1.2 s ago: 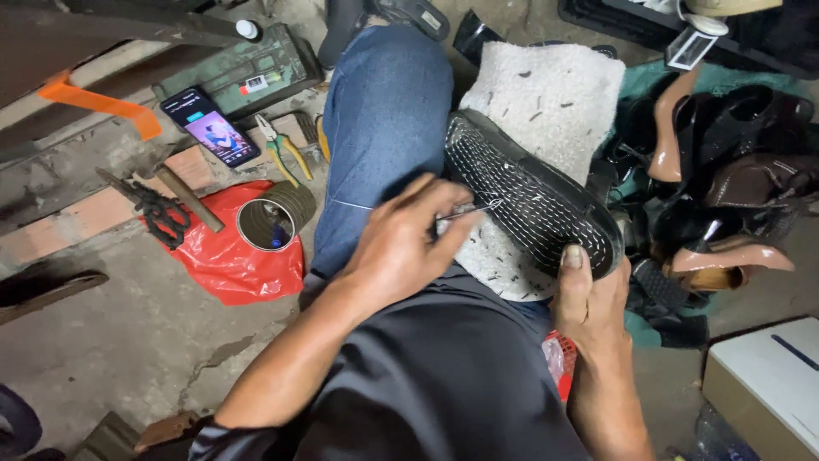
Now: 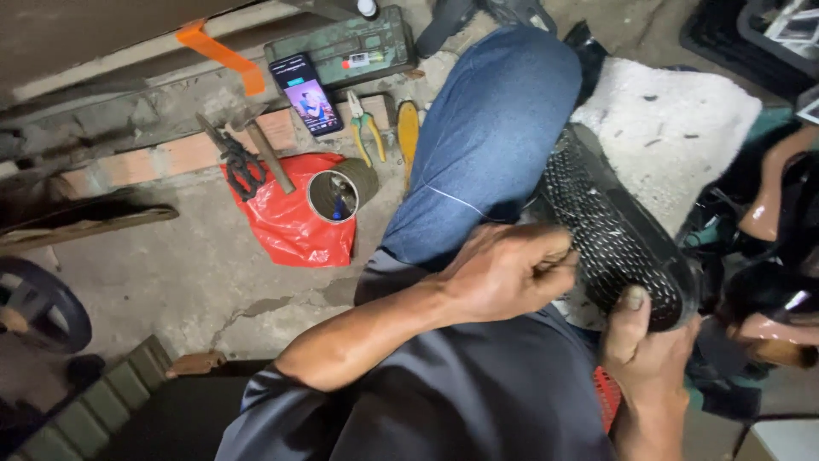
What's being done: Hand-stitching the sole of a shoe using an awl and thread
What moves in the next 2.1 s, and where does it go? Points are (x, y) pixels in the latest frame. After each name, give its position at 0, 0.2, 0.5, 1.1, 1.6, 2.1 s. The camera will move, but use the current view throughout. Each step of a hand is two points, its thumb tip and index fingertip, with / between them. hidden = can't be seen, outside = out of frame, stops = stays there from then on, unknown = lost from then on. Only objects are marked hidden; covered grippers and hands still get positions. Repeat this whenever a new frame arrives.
thin metal stitching needle: (544, 239) (540, 240) (560, 223) (553, 252) (289, 182) (536, 257)
white thread: (461, 204) (450, 199) (456, 201) (450, 200) (438, 203) (445, 205)
left hand: (564, 262)/(541, 265) (552, 250)/(533, 254) (567, 222)/(564, 220) (554, 269)/(556, 254) (306, 197)/(292, 207) (515, 246)/(528, 196)
right hand: (634, 293)/(624, 266) (623, 273)/(632, 276) (652, 280)/(639, 320) (649, 290)/(637, 275) (650, 287)/(633, 286) (623, 297)/(627, 272)

